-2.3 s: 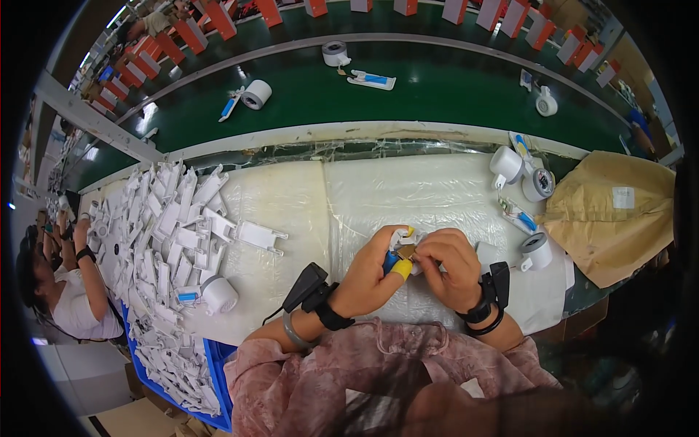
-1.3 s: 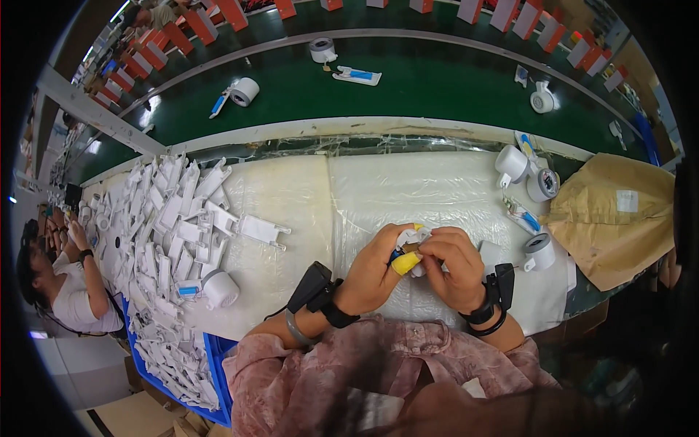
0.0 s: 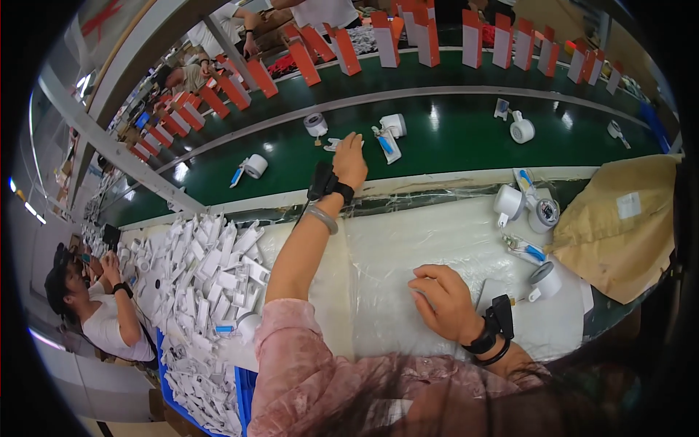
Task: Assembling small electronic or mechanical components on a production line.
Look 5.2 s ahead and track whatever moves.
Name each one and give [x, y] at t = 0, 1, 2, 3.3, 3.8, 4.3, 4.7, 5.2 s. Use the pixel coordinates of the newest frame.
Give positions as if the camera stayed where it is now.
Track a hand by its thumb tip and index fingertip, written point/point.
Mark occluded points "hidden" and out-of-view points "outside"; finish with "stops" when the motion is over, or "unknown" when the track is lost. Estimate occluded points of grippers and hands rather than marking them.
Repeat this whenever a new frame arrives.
white handheld fan assembly with blue battery: [328, 137] [352, 195] [400, 315] [387, 286] [388, 288] [394, 291] [387, 288] [380, 290]
left hand: [356, 158]/[359, 134] [341, 199]/[337, 185] [410, 313]/[418, 304] [397, 294]/[402, 278] [397, 303]/[404, 277] [401, 307]/[408, 283] [394, 299]/[401, 276] [397, 286]/[400, 274]
right hand: [419, 295]/[416, 284] [417, 296]/[415, 270] [427, 284]/[426, 274] [425, 292]/[425, 286] [420, 296]/[418, 292] [420, 299]/[419, 294] [428, 291]/[428, 291] [427, 295]/[425, 294]

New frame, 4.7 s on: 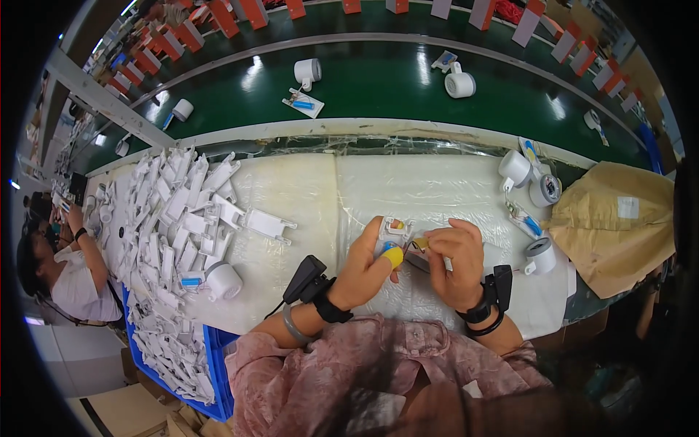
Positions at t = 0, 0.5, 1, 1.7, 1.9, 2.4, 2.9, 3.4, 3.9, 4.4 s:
white handheld fan assembly with blue battery: [399, 241] [393, 243] [404, 248] [405, 247] [405, 247] [406, 249] [407, 250] [410, 251] [405, 253] [402, 247]
left hand: [390, 253]/[399, 228] [396, 239]/[399, 225] [404, 254]/[395, 216] [400, 261]/[408, 229] [400, 263]/[407, 231] [402, 263]/[409, 230] [407, 261]/[412, 232] [408, 262]/[412, 232] [403, 255]/[411, 246] [398, 253]/[409, 238]
right hand: [429, 248]/[433, 248] [428, 252]/[430, 252] [433, 249]/[432, 249] [420, 254]/[423, 249] [419, 255]/[423, 249] [419, 258]/[422, 249] [419, 254]/[423, 249] [421, 255]/[424, 250] [420, 260]/[419, 256] [415, 258]/[417, 253]

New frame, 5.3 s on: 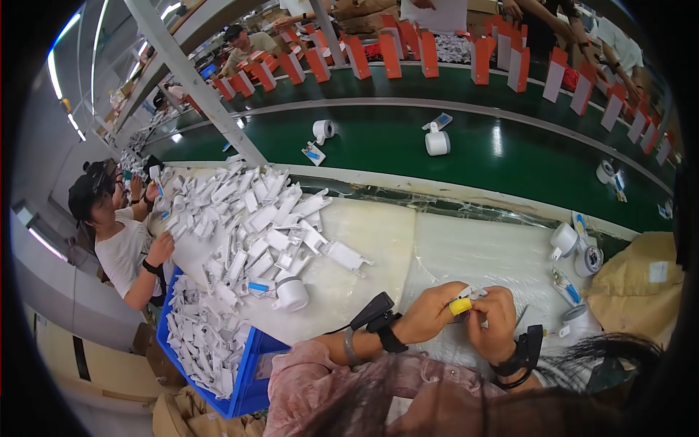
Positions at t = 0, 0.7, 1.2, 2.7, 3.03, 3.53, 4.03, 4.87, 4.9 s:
white handheld fan assembly with blue battery: [466, 300] [451, 276] [471, 160] [435, 139] stops
white handheld fan assembly with blue battery: [438, 137] [438, 137] [438, 137] [395, 122] [404, 148] [499, 299] [479, 316] [462, 311] [462, 310]
left hand: [463, 303]/[470, 296] [449, 250]/[454, 257] [458, 151]/[467, 144] [391, 139]/[376, 117] [400, 149]/[387, 129] [460, 315]/[476, 261] [459, 304]/[480, 275] [445, 322]/[462, 301] [448, 321]/[463, 298]
right hand: [471, 308]/[475, 305] [470, 309]/[470, 301] [467, 307]/[466, 300] [461, 312]/[459, 302] [463, 306]/[465, 293] [490, 278]/[469, 276] [470, 308]/[455, 315] [453, 339]/[459, 330] [453, 337]/[460, 328]

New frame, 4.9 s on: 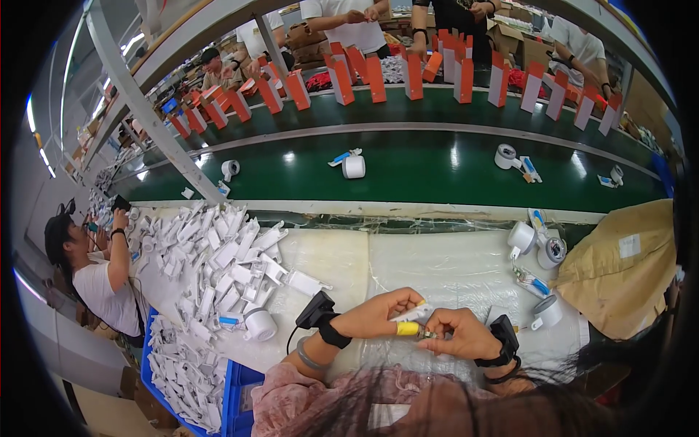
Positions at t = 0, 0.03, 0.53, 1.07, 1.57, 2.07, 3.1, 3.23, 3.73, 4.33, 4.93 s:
white handheld fan assembly with blue battery: [417, 321] [417, 320] [414, 310] [414, 296] [420, 301] [423, 306] [422, 307] stops
left hand: [411, 335]/[425, 312] [413, 333]/[426, 310] [417, 302]/[427, 301] [407, 301]/[417, 282] [410, 315]/[426, 293] [414, 321]/[429, 299] [424, 319]/[431, 297] [424, 318]/[432, 297] [425, 316]/[432, 299] [427, 322]/[431, 308] [423, 321]/[431, 308]
right hand: [421, 349]/[426, 340] [421, 347]/[427, 338] [440, 313]/[443, 307] [438, 312]/[435, 303] [437, 312]/[439, 306] [438, 314]/[439, 309] [433, 317]/[437, 311] stops

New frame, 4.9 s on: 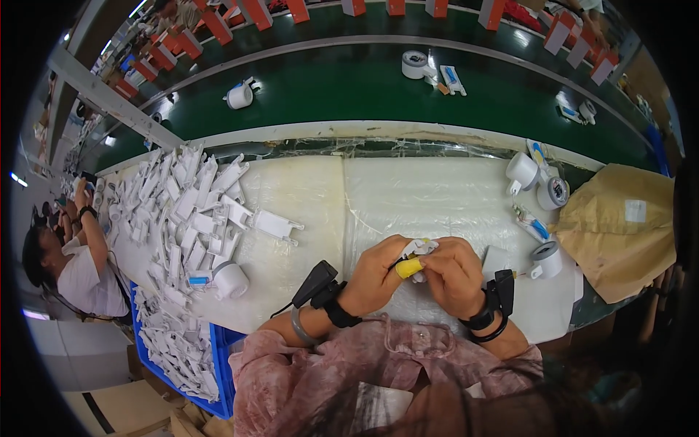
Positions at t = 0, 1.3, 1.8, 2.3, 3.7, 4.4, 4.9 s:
white handheld fan assembly with blue battery: [416, 258] [415, 208] [440, 225] [302, 108] [249, 91] stops
white handheld fan assembly with blue battery: [430, 72] [430, 72] [430, 72] [430, 72] [430, 270] [434, 275] [388, 269]
left hand: [413, 265]/[420, 249] [416, 268]/[422, 254] [400, 248]/[411, 243] [284, 90]/[280, 90] [384, 274]/[410, 271] [425, 307]/[432, 233] [392, 244]/[398, 226]
right hand: [425, 263]/[426, 261] [425, 265]/[425, 265] [422, 257]/[423, 252] [416, 257]/[417, 246] [413, 274]/[399, 244] [440, 254]/[440, 242] [422, 262]/[422, 251]

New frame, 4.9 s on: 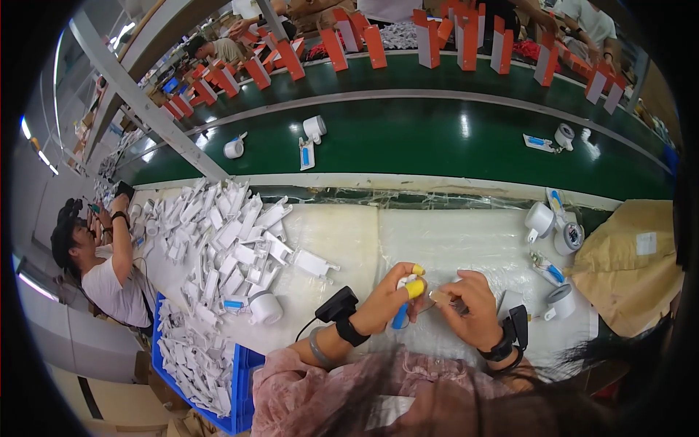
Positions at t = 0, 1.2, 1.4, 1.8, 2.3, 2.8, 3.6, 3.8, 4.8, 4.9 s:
white handheld fan assembly with blue battery: [412, 303] [417, 285] [420, 285] [428, 291] [427, 292] [427, 293] [427, 292] [427, 292] [429, 288] [421, 273]
left hand: [418, 286]/[425, 270] [412, 291]/[423, 267] [415, 297]/[427, 270] [421, 309]/[434, 279] [421, 314]/[439, 282] [419, 313]/[437, 282] [422, 312]/[437, 280] [429, 309]/[438, 280] [405, 266]/[418, 269] [395, 239]/[410, 251]

